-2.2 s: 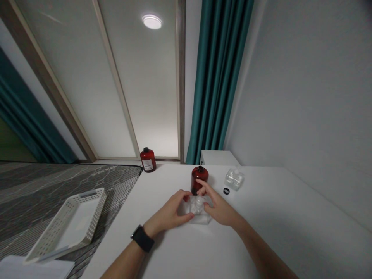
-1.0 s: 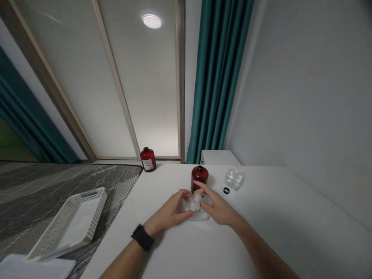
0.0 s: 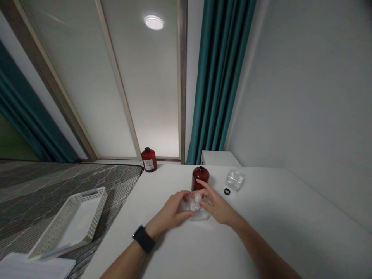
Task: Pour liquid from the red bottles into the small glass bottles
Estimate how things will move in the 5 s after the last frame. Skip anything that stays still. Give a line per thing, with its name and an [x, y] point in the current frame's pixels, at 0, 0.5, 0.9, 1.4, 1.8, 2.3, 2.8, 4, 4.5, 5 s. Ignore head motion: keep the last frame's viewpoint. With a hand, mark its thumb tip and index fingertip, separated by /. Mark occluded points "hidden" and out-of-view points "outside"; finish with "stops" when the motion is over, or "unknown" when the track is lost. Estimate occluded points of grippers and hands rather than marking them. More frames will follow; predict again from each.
faceted clear glass bottle: [198, 209] [196, 210] [192, 207] [190, 208] [190, 208] [190, 206] [222, 190] [217, 182] stops
clear round bottle stopper: [198, 198] [195, 199] [193, 199] [190, 199] [191, 201] [193, 199] [223, 177] [217, 175] stops
black screw cap: [227, 191] [227, 191] [227, 191] [227, 191] [227, 191] [227, 191] [227, 191] [227, 191] [228, 191] [225, 176]
left hand: [193, 213]/[192, 196] [188, 212]/[191, 195] [191, 208]/[192, 196] [196, 203]/[188, 203] [197, 204]/[190, 204] [187, 212]/[188, 194] [189, 208]/[192, 200] [189, 207]/[193, 204] stops
right hand: [198, 203]/[196, 181] [196, 206]/[193, 185] [192, 222]/[194, 184] [189, 225]/[192, 184] [190, 227]/[192, 185] [192, 219]/[192, 185] [220, 193]/[218, 178] [229, 186]/[221, 179] [228, 193]/[220, 185] [224, 179]/[221, 173]

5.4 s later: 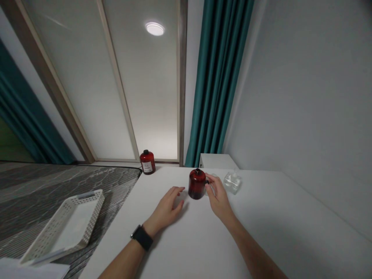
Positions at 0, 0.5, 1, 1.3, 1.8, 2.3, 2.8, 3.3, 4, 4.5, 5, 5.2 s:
red bottle with white label: [197, 184] [189, 187] [187, 193] [190, 201] [196, 206] stops
black screw cap: [207, 182] [201, 189] [199, 196] [202, 195] [206, 190] [199, 191] stops
left hand: [182, 202]/[186, 190] [183, 200]/[181, 180] [183, 199]/[182, 181] [186, 206]/[185, 185] [192, 214]/[192, 191] stops
right hand: [207, 184]/[205, 175] [201, 191]/[198, 180] [197, 198]/[195, 186] [199, 197]/[196, 196] [206, 192]/[204, 189] [199, 195]/[198, 194] [199, 196]/[199, 195] [199, 198]/[198, 194] [199, 198]/[197, 195] [200, 198]/[198, 193] [200, 199]/[197, 190] [199, 198]/[197, 189]

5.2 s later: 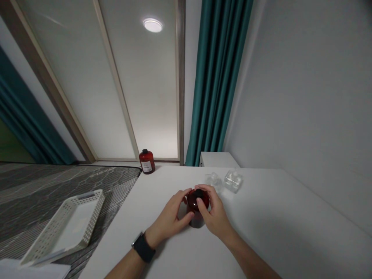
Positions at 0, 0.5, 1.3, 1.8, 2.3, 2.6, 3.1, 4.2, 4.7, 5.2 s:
red bottle with white label: [197, 207] [197, 208] [198, 209] [198, 209] [198, 209] [197, 209] [198, 208] [194, 194] [191, 191] [186, 186]
black screw cap: [199, 193] [198, 192] [198, 192] [198, 192] [197, 192] [197, 192] [198, 192] [195, 182] [192, 178] [186, 174]
left hand: [191, 213]/[193, 190] [188, 203]/[193, 193] [202, 196]/[196, 197] [206, 195]/[194, 195] [203, 195]/[196, 195] [206, 193]/[196, 193] [204, 194]/[196, 195] [190, 201]/[189, 181] [186, 195]/[184, 182] [189, 195]/[182, 176]
right hand: [199, 199]/[197, 188] [193, 208]/[202, 180] [193, 212]/[201, 175] [194, 212]/[201, 175] [193, 211]/[200, 175] [194, 213]/[201, 175] [194, 214]/[199, 176] [197, 197]/[202, 178] [201, 193]/[204, 179] [194, 201]/[193, 185]

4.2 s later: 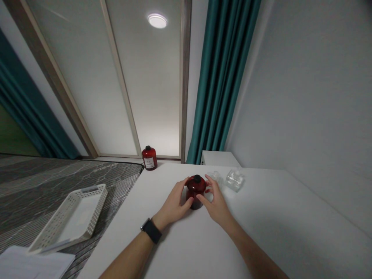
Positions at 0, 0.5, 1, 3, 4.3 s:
red bottle with white label: [196, 191] [193, 188] [188, 183] hidden [175, 163]
black screw cap: [197, 179] [194, 175] [188, 171] hidden [175, 152]
left hand: [191, 198]/[191, 178] [188, 192]/[186, 180] [190, 193]/[184, 173] [170, 190]/[174, 190] [151, 157]/[144, 148]
right hand: [199, 194]/[204, 176] [203, 191]/[206, 177] [196, 198]/[195, 182] unknown

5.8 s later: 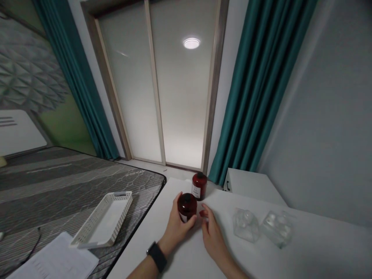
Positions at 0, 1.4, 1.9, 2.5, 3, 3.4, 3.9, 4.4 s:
red bottle with white label: [187, 208] [206, 242] [204, 238] [210, 245] [211, 244] [214, 248] stops
black screw cap: [187, 198] [217, 246] [216, 241] [225, 253] [226, 254] [229, 258] stops
left hand: [192, 216]/[181, 194] [204, 250]/[207, 225] [203, 248]/[207, 223] [209, 253]/[214, 230] [211, 252]/[214, 230] [214, 258]/[215, 235] stops
right hand: [204, 221]/[202, 207] [215, 240]/[212, 237] [215, 244]/[209, 238] [218, 244]/[220, 230] [221, 249]/[219, 242] [222, 249]/[221, 236] [222, 254]/[219, 249] [220, 251]/[218, 245]

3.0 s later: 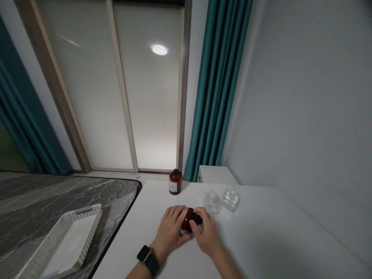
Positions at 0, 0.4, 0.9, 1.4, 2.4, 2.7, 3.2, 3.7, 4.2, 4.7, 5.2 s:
red bottle with white label: [188, 220] [190, 223] [188, 223] [189, 223] [179, 211] [178, 210] [178, 209] [178, 206] [183, 203] stops
black screw cap: [198, 220] [201, 222] [199, 223] [200, 222] [202, 222] [192, 208] [189, 202] stops
square clear glass bottle: [231, 199] [231, 199] [231, 199] [231, 199] [231, 199] [231, 199] [231, 199] [231, 199] [234, 198] [233, 208] [214, 232]
left hand: [189, 227]/[190, 209] [191, 231]/[191, 212] [189, 228]/[191, 211] [189, 230]/[190, 211] [182, 218]/[173, 198] [182, 217]/[174, 198] [182, 215]/[174, 197] [181, 211]/[176, 195] [189, 225]/[195, 214] [211, 232]/[218, 230] [210, 231]/[213, 219]
right hand: [195, 219]/[193, 214] [196, 219]/[195, 210] [196, 222]/[193, 219] [195, 221]/[193, 217] [203, 225]/[198, 217] [193, 212]/[189, 205] [193, 207]/[188, 197] [214, 216]/[209, 209] [232, 203]/[239, 193] [233, 215]/[238, 202] [217, 249]/[218, 222]

